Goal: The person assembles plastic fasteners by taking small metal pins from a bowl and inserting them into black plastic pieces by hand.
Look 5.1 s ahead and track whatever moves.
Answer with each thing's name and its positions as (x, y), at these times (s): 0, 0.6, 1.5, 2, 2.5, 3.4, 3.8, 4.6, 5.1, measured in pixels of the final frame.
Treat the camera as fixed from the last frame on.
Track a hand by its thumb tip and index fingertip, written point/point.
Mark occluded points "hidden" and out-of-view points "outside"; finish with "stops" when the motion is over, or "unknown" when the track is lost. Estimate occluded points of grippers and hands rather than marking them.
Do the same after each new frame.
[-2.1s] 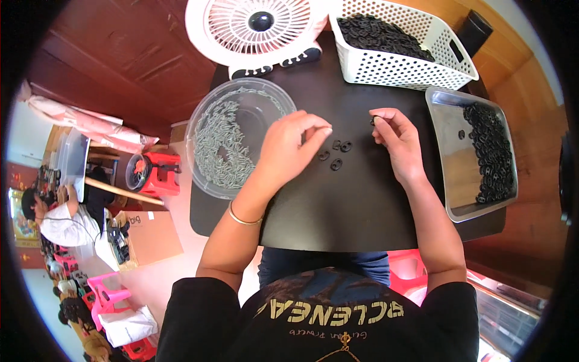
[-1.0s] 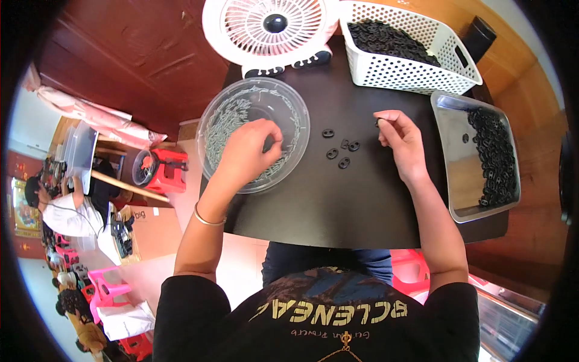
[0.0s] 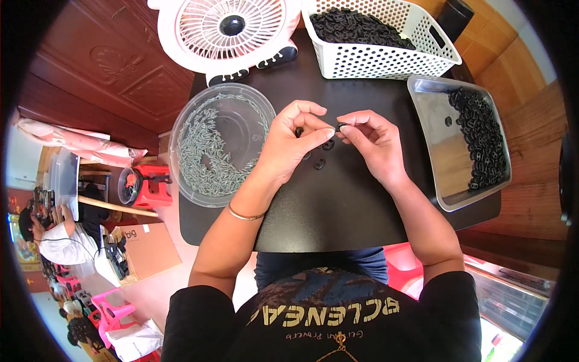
small black plastic piece: (341, 127) (337, 131) (337, 127) (339, 126) (337, 128) (349, 116) (353, 113) (347, 123) (342, 125)
black oval two-hole plastic piece: (299, 132) (299, 132) (299, 132) (299, 132) (299, 132) hidden hidden (320, 123) (328, 125)
small grey metal pin: (335, 129) (334, 132) hidden hidden hidden (343, 116) (348, 112) (341, 122) (337, 125)
left hand: (333, 130)/(327, 112) (333, 134)/(328, 101) (332, 130)/(331, 127) (331, 128)/(330, 127) (331, 129)/(331, 128) (319, 128)/(318, 123) (310, 130)/(319, 123) (317, 118)/(324, 115) (325, 124)/(326, 115)
right hand: (347, 127)/(344, 119) (344, 131)/(342, 125) (346, 128)/(342, 120) (346, 128)/(343, 120) (344, 129)/(340, 123) (354, 117)/(349, 112) (360, 111)/(357, 107) (352, 121)/(350, 117) (350, 126)/(344, 119)

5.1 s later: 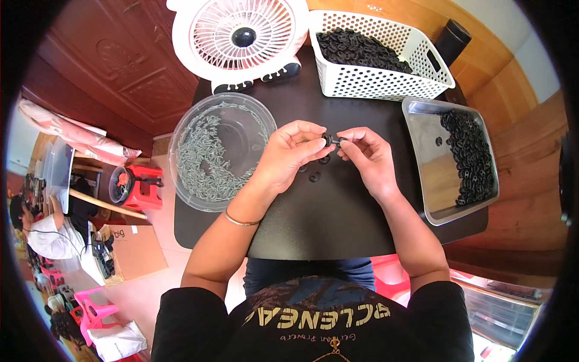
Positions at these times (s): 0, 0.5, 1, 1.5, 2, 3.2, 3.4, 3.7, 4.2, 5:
small black plastic piece: (339, 140) (339, 141) (337, 142) (337, 142) (337, 141) (337, 143) (336, 148) (338, 153) hidden hidden
black oval two-hole plastic piece: (327, 139) (330, 141) (329, 141) (330, 143) (331, 141) (334, 143) (333, 147) (336, 153) (301, 151) (301, 151)
left hand: (324, 138)/(325, 130) (329, 144)/(332, 131) (328, 146)/(331, 132) (329, 148)/(331, 133) (329, 143)/(331, 132) (330, 142)/(334, 135) (330, 142)/(330, 132) (329, 147)/(323, 138) (302, 130)/(299, 121) (300, 135)/(303, 126)
right hand: (347, 141)/(342, 135) (346, 141)/(342, 135) (344, 144)/(341, 137) (343, 143)/(341, 137) (344, 144)/(342, 137) (340, 148)/(341, 138) (335, 154)/(339, 129) (334, 160)/(335, 142) (358, 76)/(364, 58) (324, 156)/(322, 149)

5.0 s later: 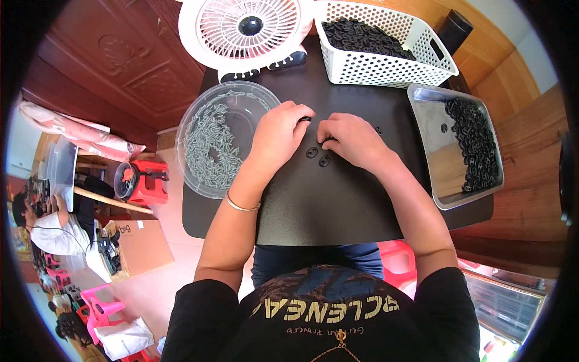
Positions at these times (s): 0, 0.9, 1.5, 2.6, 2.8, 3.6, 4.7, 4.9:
small black plastic piece: (322, 142) hidden hidden hidden hidden (345, 124) (334, 132) (335, 131)
small grey metal pin: hidden hidden hidden hidden (246, 137) (328, 122) (330, 134) (331, 133)
left hand: (309, 121)/(312, 112) (246, 139)/(246, 131) (241, 143)/(240, 141) (244, 135)/(248, 129) (245, 138)/(248, 131) (327, 117)/(334, 112) (330, 134)/(327, 111) (331, 133)/(328, 109)
right hand: (332, 142)/(330, 135) (351, 124)/(354, 120) (349, 126)/(352, 121) (349, 128)/(350, 123) (347, 128)/(350, 123) (350, 124)/(348, 117) (341, 133)/(339, 127) (341, 132)/(339, 127)

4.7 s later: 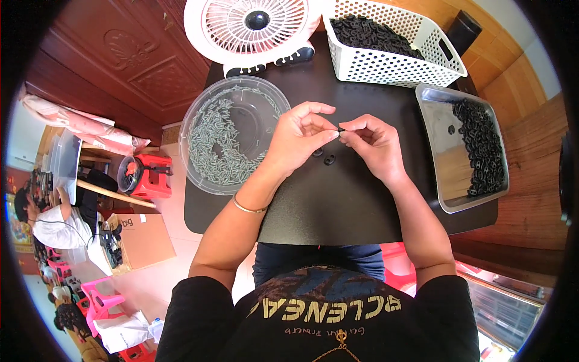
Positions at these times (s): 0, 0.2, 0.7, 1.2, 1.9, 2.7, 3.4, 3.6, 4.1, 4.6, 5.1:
black oval two-hole plastic piece: hidden hidden hidden hidden (313, 133) (333, 121) (333, 126) (335, 125) (338, 125) stops
small black plastic piece: (341, 130) (342, 129) (343, 125) (344, 123) (357, 112) (348, 121) (343, 126) stops
small grey metal pin: (337, 132) (338, 131) (337, 129) (343, 121) (351, 111) (343, 122) hidden hidden hidden hidden hidden
left hand: (337, 132)/(335, 109) (338, 131)/(336, 107) (337, 122)/(337, 127) (339, 123)/(338, 122) (317, 134)/(318, 120) (332, 122)/(334, 110) (335, 128)/(336, 116) (335, 127)/(336, 114) (337, 129)/(340, 114) (339, 131)/(342, 115) (342, 133)/(344, 117)
right hand: (348, 131)/(346, 126) (348, 130)/(346, 125) (350, 127)/(347, 120) (351, 125)/(347, 119) (362, 114)/(358, 106) (353, 125)/(351, 115) (350, 129)/(349, 122) stops

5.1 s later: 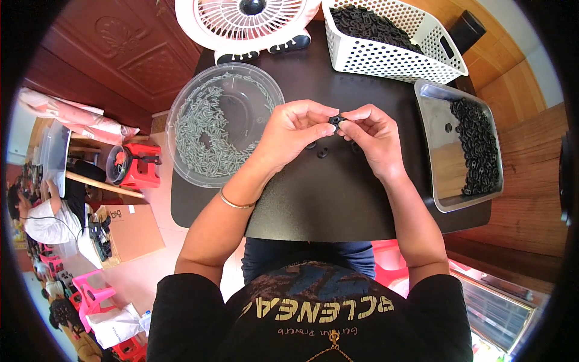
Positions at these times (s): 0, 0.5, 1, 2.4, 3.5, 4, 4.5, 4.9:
black oval two-hole plastic piece: (334, 121) (334, 121) (332, 123) (314, 140) hidden (329, 126) (324, 110) (322, 111)
left hand: (337, 126)/(339, 109) (336, 127)/(339, 110) (328, 117)/(334, 107) (311, 145)/(317, 136) (326, 127)/(325, 116) (330, 117)/(336, 112) (317, 105)/(326, 100) (322, 112)/(327, 98)
right hand: (347, 123)/(348, 117) (346, 123)/(348, 118) (343, 129)/(342, 107) (372, 140)/(368, 125) (450, 127)/(452, 117) (351, 132)/(354, 116) (384, 138)/(383, 129) (374, 142)/(375, 134)

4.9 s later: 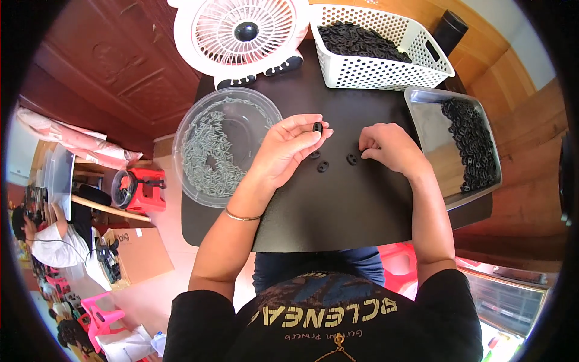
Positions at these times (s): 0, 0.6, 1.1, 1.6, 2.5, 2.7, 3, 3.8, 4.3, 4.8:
black oval two-hole plastic piece: (318, 129) (321, 130) (318, 131) (315, 143) hidden hidden hidden (313, 143) (313, 143) hidden
small black plastic piece: (364, 152) (346, 124) (354, 116) (384, 101) (369, 109) (366, 111) (367, 110) (363, 114) (358, 116) (343, 128)
left hand: (318, 130)/(322, 116) (321, 132)/(323, 118) (321, 135)/(323, 123) (317, 137)/(318, 130) (313, 158)/(317, 148) (314, 159)/(318, 150) (314, 159)/(318, 152) (251, 154)/(247, 151) (263, 142)/(261, 140) (332, 135)/(330, 130)
right hand: (370, 152)/(370, 144) (350, 126)/(345, 114) (359, 116)/(354, 108) (388, 100)/(384, 92) (372, 108)/(368, 101) (370, 110)/(365, 102) (370, 110)/(365, 103) (368, 110)/(364, 104) (363, 114)/(360, 107) (349, 129)/(345, 119)

